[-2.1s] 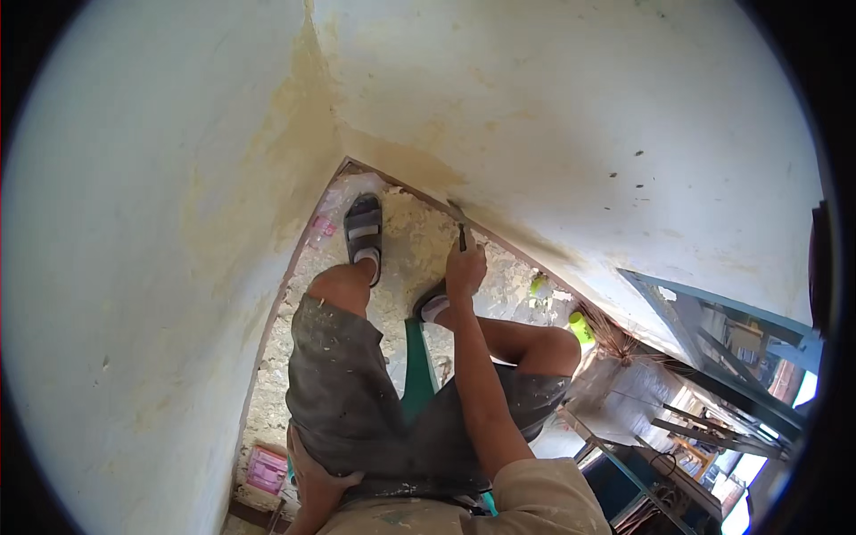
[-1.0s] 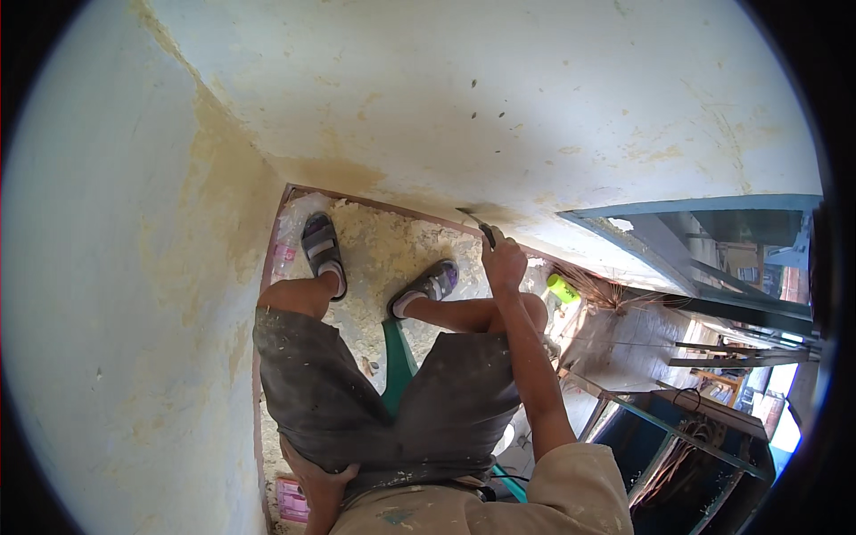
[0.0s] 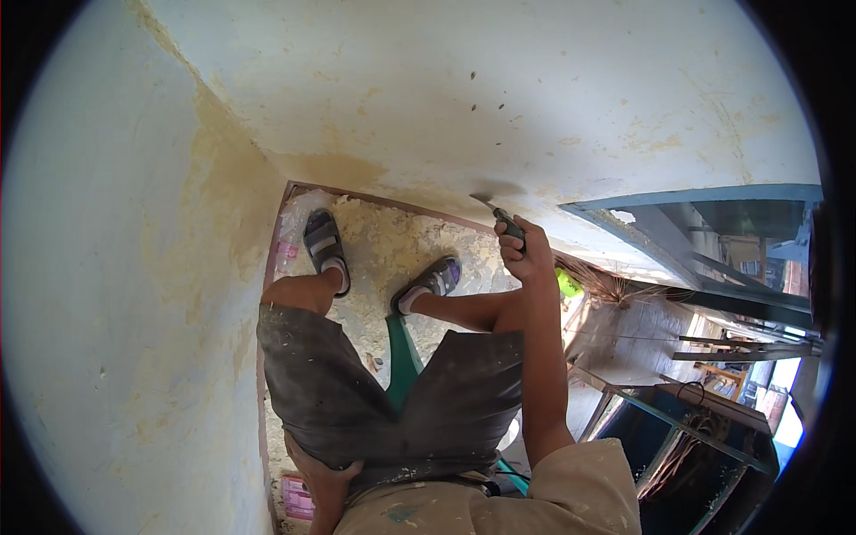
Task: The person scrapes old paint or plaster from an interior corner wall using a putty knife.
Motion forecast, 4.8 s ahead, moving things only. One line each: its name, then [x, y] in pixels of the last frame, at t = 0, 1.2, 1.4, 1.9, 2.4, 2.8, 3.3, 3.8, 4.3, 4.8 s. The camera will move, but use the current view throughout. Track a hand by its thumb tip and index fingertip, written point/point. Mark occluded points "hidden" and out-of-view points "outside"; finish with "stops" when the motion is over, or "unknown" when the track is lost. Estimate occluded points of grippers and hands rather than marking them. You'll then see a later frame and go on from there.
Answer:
putty knife with dark handle: [500, 215] [467, 224] [447, 226] [500, 234] [510, 238] [497, 235] [467, 230] [480, 240] [540, 239] [530, 233]
right hand: [516, 214]/[506, 215] [477, 229]/[468, 228] [454, 229]/[447, 229] [514, 237]/[503, 237] [520, 247]/[512, 249] [507, 240]/[500, 244] [473, 230]/[468, 233] [490, 242]/[483, 243] [552, 246]/[540, 244] [540, 240]/[533, 240]

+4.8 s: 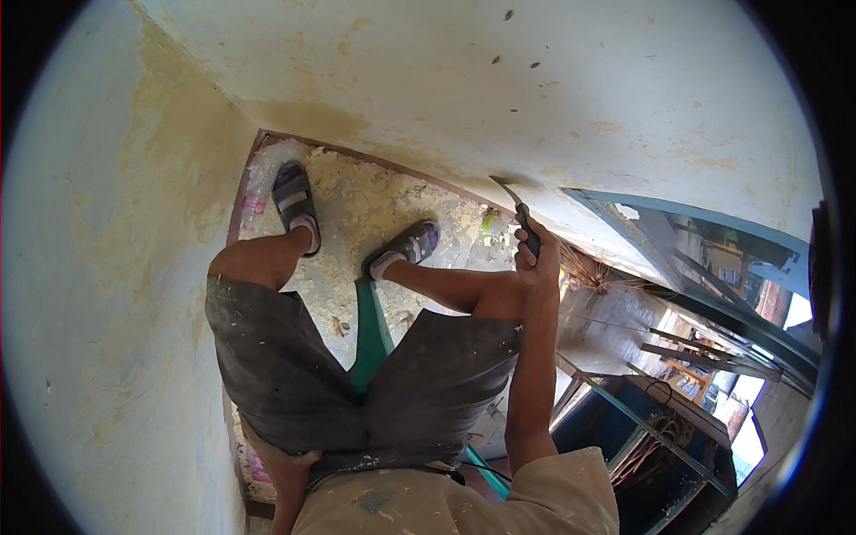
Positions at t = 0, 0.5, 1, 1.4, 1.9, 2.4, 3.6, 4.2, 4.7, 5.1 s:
putty knife with dark handle: [522, 210] [493, 199] [464, 202] [458, 192] [456, 197] [472, 243] [479, 198] [499, 190] stops
left hand: [329, 449]/[240, 414] [325, 454]/[239, 420] [330, 455]/[244, 422] [330, 456]/[242, 421] [327, 463]/[240, 433] [324, 445]/[242, 415] [303, 435]/[229, 410] unknown
right hand: [532, 219]/[524, 217] [501, 201]/[495, 202] [464, 201]/[463, 203] [462, 190]/[460, 193] [461, 205]/[453, 205] [471, 254]/[464, 259] [455, 209]/[486, 192] [479, 195]/[504, 185] [472, 190]/[497, 183] [477, 197]/[502, 186]

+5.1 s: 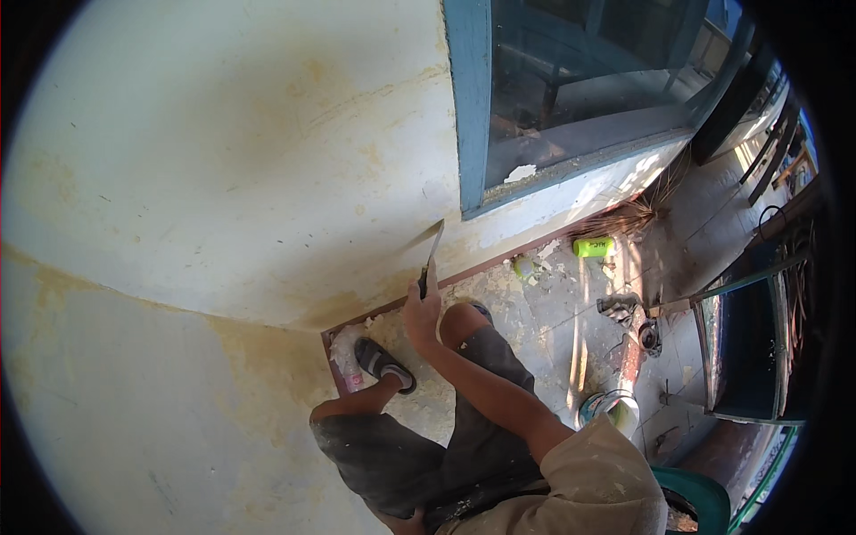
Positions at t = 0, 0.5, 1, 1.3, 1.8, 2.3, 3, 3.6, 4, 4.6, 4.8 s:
putty knife with dark handle: [427, 265] [429, 264] [389, 328] [384, 297] [381, 288] [379, 292] [362, 306] [367, 304] [375, 300] [363, 307] [367, 311]
right hand: [417, 280]/[434, 257] [415, 276]/[431, 255] [399, 343]/[392, 325] [395, 309]/[392, 295] [392, 293]/[392, 281] [393, 297]/[394, 286] [376, 313]/[377, 303] [376, 312]/[377, 303] [384, 307]/[388, 297] [379, 320]/[384, 309] [399, 313]/[405, 305]

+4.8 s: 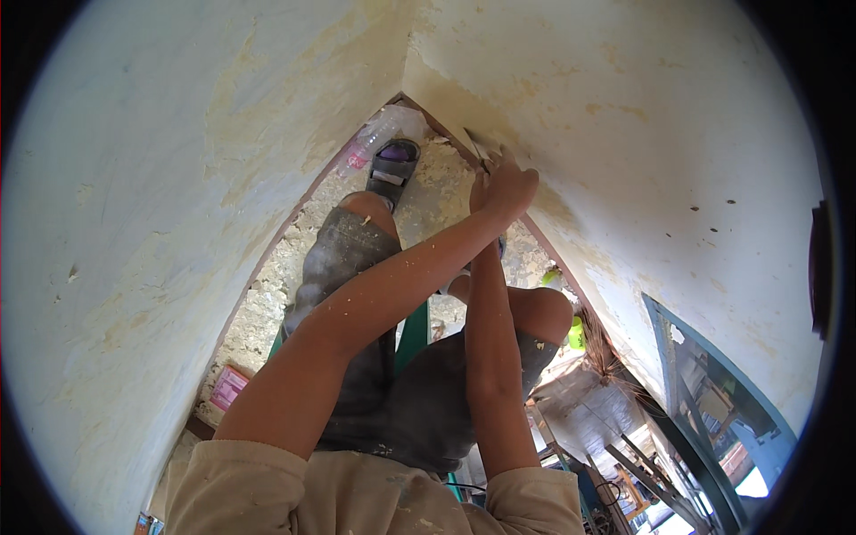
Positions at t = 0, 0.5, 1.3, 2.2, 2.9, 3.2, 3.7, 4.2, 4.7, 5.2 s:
putty knife with dark handle: [481, 159] [496, 171] [490, 178] [482, 177] [480, 177] [465, 157] [480, 228] [559, 289] [553, 229] [543, 231]
left hand: [530, 173]/[496, 141] [509, 176]/[505, 172] [495, 176]/[496, 160] [475, 146]/[474, 148] [468, 140]/[466, 143] [468, 146]/[466, 153] [477, 211]/[462, 194] [269, 347]/[243, 291] [324, 403]/[264, 351] [311, 386]/[252, 347]
right hand: [492, 200]/[502, 201] [497, 191]/[507, 188] [487, 191]/[494, 190] [492, 175]/[481, 176] [475, 162]/[468, 161] [475, 170]/[469, 165] [482, 237]/[479, 228] [551, 305]/[558, 292] [558, 229]/[552, 231] [545, 233]/[536, 234]

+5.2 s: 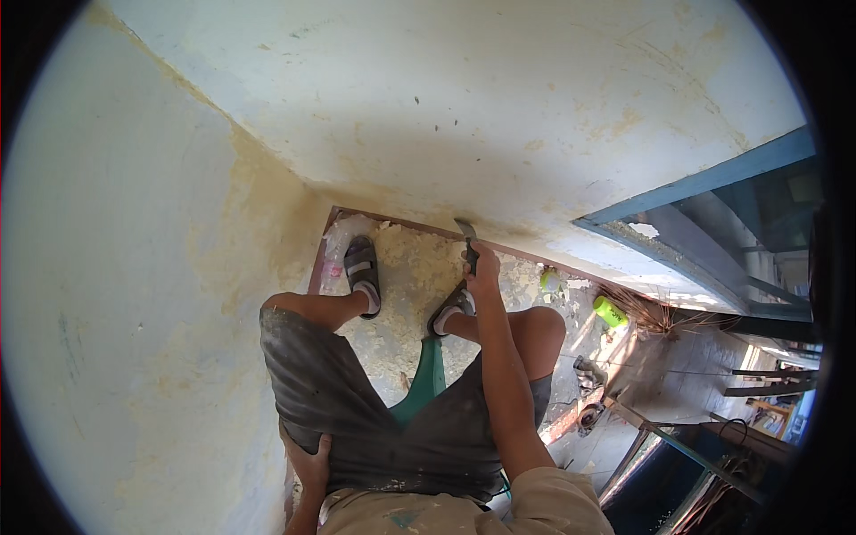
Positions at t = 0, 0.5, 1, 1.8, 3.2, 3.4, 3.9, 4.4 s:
putty knife with dark handle: [471, 242] [478, 241] [461, 255] [448, 242] [429, 217] [415, 212] [425, 220] [396, 214]
right hand: [472, 242]/[468, 248] [484, 247]/[477, 254] [462, 256]/[456, 262] [444, 249]/[440, 259] [439, 239]/[449, 228] [429, 237]/[441, 226] [433, 242]/[440, 233] [405, 237]/[413, 226]

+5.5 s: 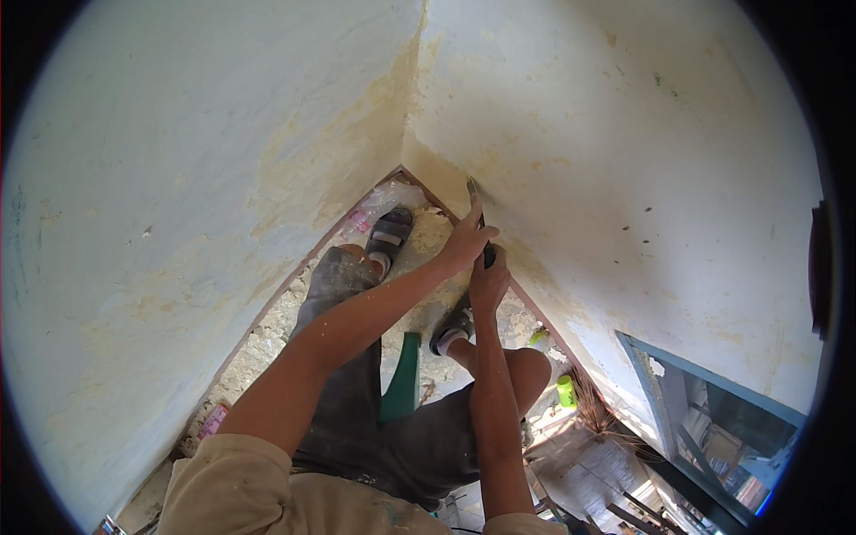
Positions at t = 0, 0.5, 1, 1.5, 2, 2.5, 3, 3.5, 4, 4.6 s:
putty knife with dark handle: [481, 221] [462, 207] [466, 206] [426, 175] [431, 176] [425, 170] [481, 219] [496, 238] [478, 220] [466, 212]
left hand: [492, 228]/[473, 197] [467, 209]/[458, 174] [474, 213]/[458, 181] [439, 173]/[438, 155] [445, 181]/[433, 153] [439, 173]/[417, 146] [495, 235]/[467, 194] [506, 257]/[481, 212] [487, 237]/[468, 197] [478, 225]/[458, 191]
right hand: [477, 248]/[487, 248] [455, 227]/[470, 226] [462, 230]/[475, 230] [425, 200]/[441, 200] [430, 203]/[446, 200] [422, 197]/[437, 194] [485, 245]/[495, 246] [499, 261]/[504, 263] [482, 244]/[487, 248] [467, 234]/[475, 238]

